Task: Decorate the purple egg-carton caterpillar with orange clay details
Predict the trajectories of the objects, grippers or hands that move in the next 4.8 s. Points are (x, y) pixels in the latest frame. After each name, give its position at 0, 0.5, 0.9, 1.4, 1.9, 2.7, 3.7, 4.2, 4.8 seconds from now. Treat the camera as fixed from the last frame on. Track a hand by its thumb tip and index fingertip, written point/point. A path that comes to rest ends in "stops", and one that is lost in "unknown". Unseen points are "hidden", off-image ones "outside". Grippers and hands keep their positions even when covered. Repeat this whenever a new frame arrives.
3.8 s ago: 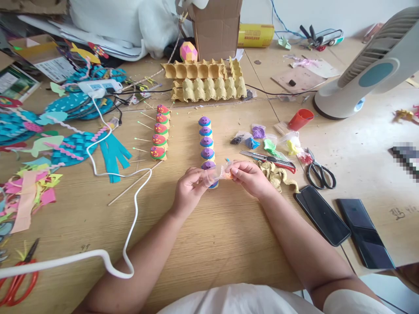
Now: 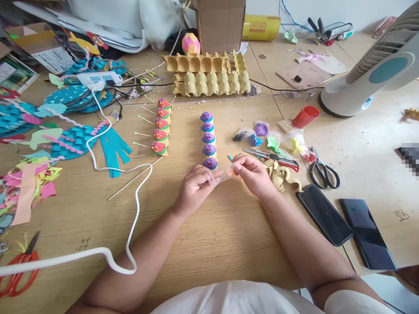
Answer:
clear plastic clay bag: (223, 174) (219, 173) (218, 178) (219, 177) (217, 180) (217, 170) (235, 165) hidden hidden
small orange clay piece: hidden hidden hidden hidden hidden (211, 173) (206, 163) (209, 165) (213, 167)
left hand: (218, 178)/(224, 171) (217, 178)/(221, 170) (221, 180)/(225, 172) (222, 182)/(224, 176) (224, 181)/(223, 181) (214, 175)/(216, 177) (202, 166)/(208, 165) (216, 180)/(222, 180) (207, 172)/(215, 168)
right hand: (234, 166)/(235, 170) (229, 171)/(231, 171) (227, 177)/(229, 176) (226, 178)/(230, 173) (221, 182)/(228, 177) (227, 172)/(232, 169) (244, 160)/(242, 148) (215, 185)/(210, 177) (223, 166)/(224, 170)

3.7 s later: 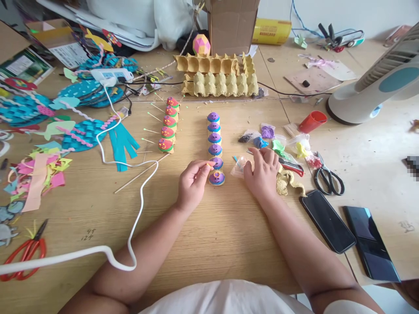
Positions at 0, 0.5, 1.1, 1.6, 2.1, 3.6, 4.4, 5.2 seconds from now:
clear plastic clay bag: (240, 167) hidden hidden (245, 159) stops
small orange clay piece: (212, 163) (216, 165) (220, 167) (219, 163) (223, 174) (212, 166) (213, 166) (224, 174)
left hand: (209, 165)/(214, 165) (222, 180)/(227, 180) (214, 171)/(221, 168) (212, 168)/(218, 164) (224, 175)/(223, 167) (208, 166)/(215, 168) (209, 166)/(216, 168) (223, 175)/(222, 167)
right hand: (249, 162)/(248, 150) (221, 185)/(216, 177) (230, 166)/(230, 171) (222, 168)/(225, 169) (227, 165)/(230, 182) (227, 166)/(232, 181) (225, 166)/(224, 177) (226, 165)/(227, 184)

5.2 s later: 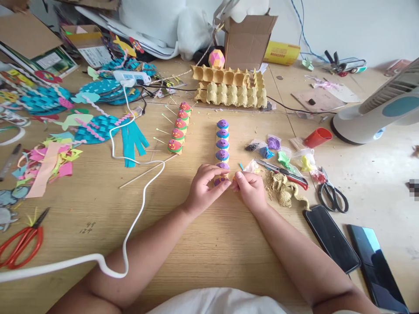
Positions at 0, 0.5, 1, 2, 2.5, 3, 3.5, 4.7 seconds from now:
left hand: (229, 180)/(229, 173) (229, 179)/(227, 179) (227, 178)/(230, 177) (223, 177)/(222, 167) (223, 178)/(224, 170) (226, 180)/(228, 173) (229, 182)/(231, 178) (227, 178)/(226, 171)
right hand: (235, 171)/(232, 190) (234, 176)/(227, 182) (231, 176)/(228, 181) (228, 177)/(222, 181) (230, 173)/(225, 181) (230, 174)/(228, 188) (235, 174)/(228, 191) (230, 174)/(227, 175)

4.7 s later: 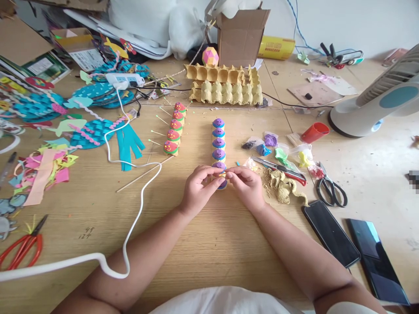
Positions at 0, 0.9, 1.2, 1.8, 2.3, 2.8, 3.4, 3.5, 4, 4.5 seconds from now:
left hand: (223, 177)/(222, 171) (217, 173)/(217, 174) (217, 174)/(217, 179) (217, 173)/(215, 184) (220, 175)/(220, 179) (217, 173)/(217, 179) (217, 173)/(213, 185) (217, 173)/(215, 185) (210, 169)/(217, 182) (226, 180)/(225, 181)
right hand: (226, 173)/(224, 174) (221, 177)/(222, 178) (224, 176)/(223, 183) (222, 179)/(222, 184) (226, 175)/(226, 186) (226, 176)/(225, 181) (224, 176)/(227, 190) stops

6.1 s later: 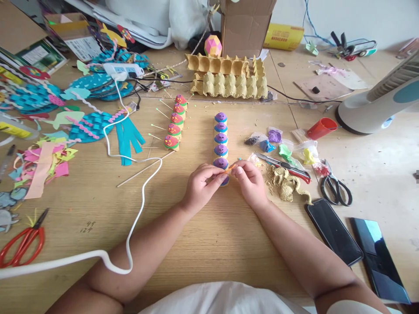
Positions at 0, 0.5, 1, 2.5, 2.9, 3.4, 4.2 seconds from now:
left hand: (225, 174)/(227, 175) (222, 171)/(225, 175) (220, 169)/(224, 175) (220, 170)/(220, 171) (225, 173)/(224, 172) (220, 169)/(219, 177) (217, 168)/(218, 176)
right hand: (235, 167)/(233, 172) (235, 166)/(237, 179) (225, 173)/(224, 172) (224, 173)/(225, 172) (228, 170)/(229, 175) (228, 171)/(228, 180) (227, 171)/(227, 180)

